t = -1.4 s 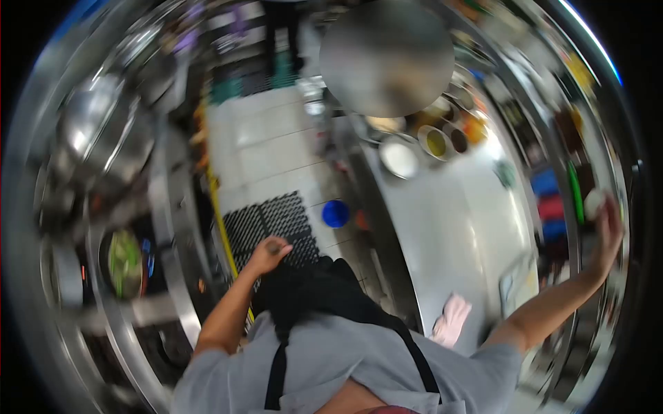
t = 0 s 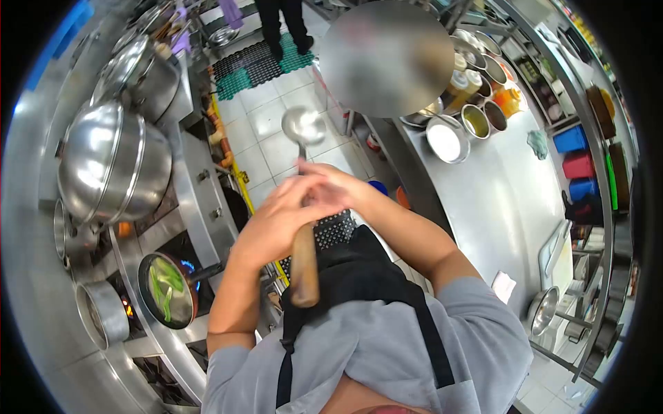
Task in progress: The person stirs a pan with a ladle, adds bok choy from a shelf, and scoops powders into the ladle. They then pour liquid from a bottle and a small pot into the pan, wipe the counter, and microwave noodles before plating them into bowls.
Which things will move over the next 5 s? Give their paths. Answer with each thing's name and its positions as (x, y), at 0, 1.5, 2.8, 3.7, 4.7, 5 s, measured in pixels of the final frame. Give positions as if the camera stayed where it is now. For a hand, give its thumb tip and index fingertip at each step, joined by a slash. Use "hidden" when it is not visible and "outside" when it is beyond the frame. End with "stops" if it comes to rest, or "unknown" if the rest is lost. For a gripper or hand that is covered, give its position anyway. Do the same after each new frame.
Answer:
long steel ladle with wooden handle: (302, 186) (332, 107) (320, 90) hidden (314, 83) (311, 78)
small metal spoon: hidden (450, 119) (411, 83) (414, 83) (398, 53) (404, 54)
left hand: (312, 223)/(323, 216) (306, 141)/(297, 148) (291, 117)/(280, 122) unknown
right hand: (305, 157)/(293, 180) (463, 121)/(455, 119) (421, 82)/(416, 84) (424, 82)/(420, 84) (402, 49)/(399, 52) (414, 52)/(409, 53)

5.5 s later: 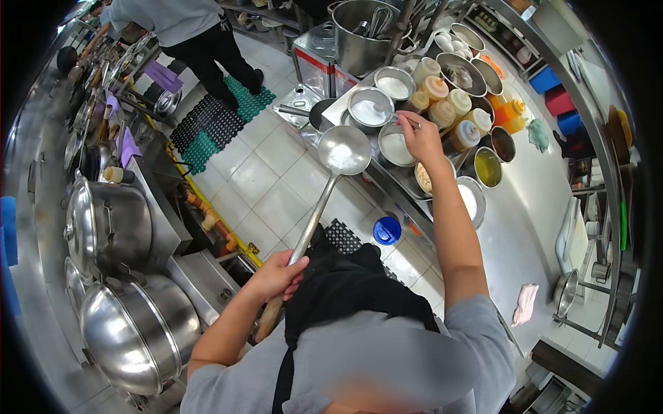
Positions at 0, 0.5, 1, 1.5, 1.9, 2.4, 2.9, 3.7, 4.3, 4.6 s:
long steel ladle with wooden handle: (320, 205) (319, 212) (328, 211) (345, 240) (366, 256) (392, 274) stops
small metal spoon: (400, 115) (403, 116) (427, 135) (455, 193) (467, 191) (466, 199) (467, 186) (457, 186) (467, 198) (464, 192)
left hand: (308, 256)/(302, 267) (309, 261)/(301, 272) (316, 261)/(311, 272) (328, 290)/(320, 300) (346, 310)/(336, 320) (375, 325)/(364, 334) unknown
right hand: (402, 116)/(400, 112) (419, 111)/(410, 111) (440, 141)/(434, 133) (461, 194)/(456, 190) (483, 194)/(475, 190) (476, 208)/(473, 201) (485, 186)/(476, 185) (468, 189)/(463, 186) (489, 198)/(480, 195) (472, 193)/(469, 187)

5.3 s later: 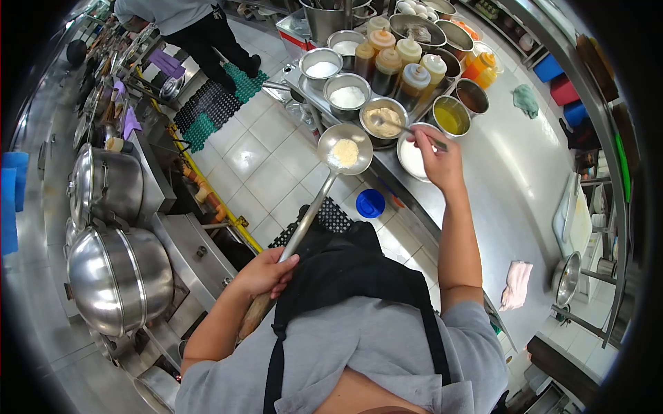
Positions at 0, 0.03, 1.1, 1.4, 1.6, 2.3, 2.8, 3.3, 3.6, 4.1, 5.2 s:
long steel ladle with wooden handle: (317, 203) (317, 203) (376, 225) (391, 225) (390, 217) (224, 298) (222, 369) (227, 390) (225, 391) (209, 367) (207, 383)
squeeze bottle of dark sauce: (385, 71) (385, 71) (385, 71) (391, 72) (370, 56) (181, 360) (223, 408) (222, 393) (222, 393) outside outside
left hand: (298, 255)/(289, 266) (299, 255)/(289, 266) (390, 70)/(378, 42) (399, 79)/(393, 51) (387, 68)/(370, 38) (194, 368)/(165, 369) outside (228, 406)/(219, 406) (229, 406)/(219, 407) outside outside
right hand: (423, 127)/(415, 125) (422, 125)/(416, 122) (399, 258)/(401, 258) (408, 272)/(410, 270) (409, 268)/(410, 265) (299, 303)/(299, 301) (256, 366)/(250, 359) (259, 382)/(256, 379) (255, 384)/(253, 379) (233, 353)/(228, 350) (226, 373)/(217, 367)

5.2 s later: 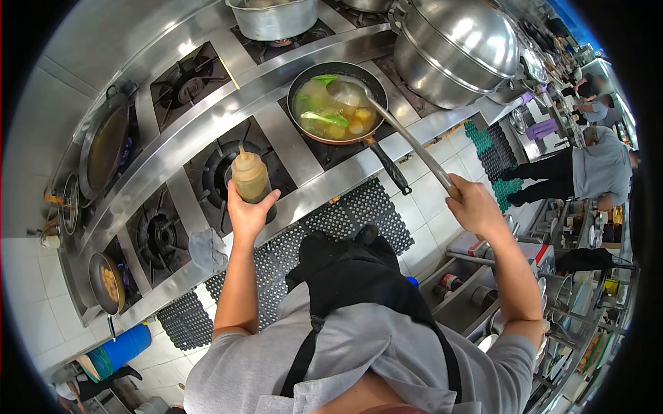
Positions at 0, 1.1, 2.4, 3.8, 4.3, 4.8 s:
long steel ladle with wooden handle: (404, 135) (379, 136) (399, 140) (459, 196) (459, 331) (443, 355)
squeeze bottle of dark sauce: (251, 180) (250, 183) (295, 93) (350, 156) (538, 301) (528, 329)
left hand: (276, 189)/(250, 173) (276, 190)/(250, 173) (287, 105)/(286, 83) (387, 185)/(386, 142) (536, 323)/(553, 308) (527, 346)/(540, 339)
right hand: (450, 198)/(451, 184) (406, 186)/(409, 181) (428, 207)/(427, 204) (454, 257)/(447, 245) (430, 366)/(428, 364) (417, 377)/(414, 373)

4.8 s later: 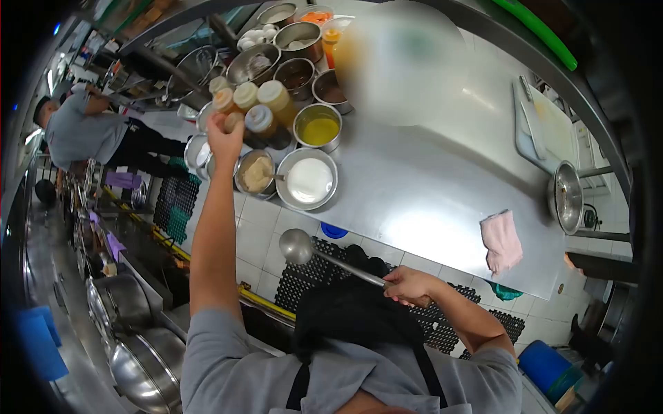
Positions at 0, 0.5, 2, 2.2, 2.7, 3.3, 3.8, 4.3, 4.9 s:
long steel ladle with wooden handle: (345, 266) (356, 252) outside outside outside outside outside outside outside
small steel pot of brown liquid: (330, 90) (347, 91) outside outside outside outside outside outside outside
left hand: (246, 116)/(221, 106) (331, 87)/(323, 87) outside outside outside outside outside outside outside
right hand: (387, 293)/(386, 293) (394, 290)/(394, 291) outside outside outside outside outside outside outside

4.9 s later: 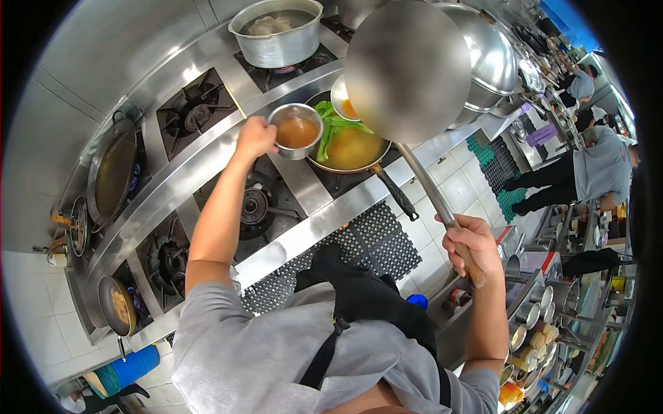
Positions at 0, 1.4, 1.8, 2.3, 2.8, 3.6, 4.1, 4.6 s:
long steel ladle with wooden handle: (412, 162) (418, 175) (473, 266) hidden hidden hidden hidden hidden
small steel pot of brown liquid: (295, 130) (315, 113) (499, 262) (509, 391) (499, 385) stops
pink cloth: hidden hidden outside outside outside (439, 390) outside outside
left hand: (272, 124)/(271, 131) (299, 111)/(290, 120) (508, 252)/(506, 250) (520, 381)/(520, 378) (507, 382)/(509, 379) (483, 394)/(479, 396) outside outside
right hand: (451, 228)/(438, 219) (443, 214)/(446, 201) (454, 358)/(463, 351) outside outside (435, 399)/(444, 398) outside outside

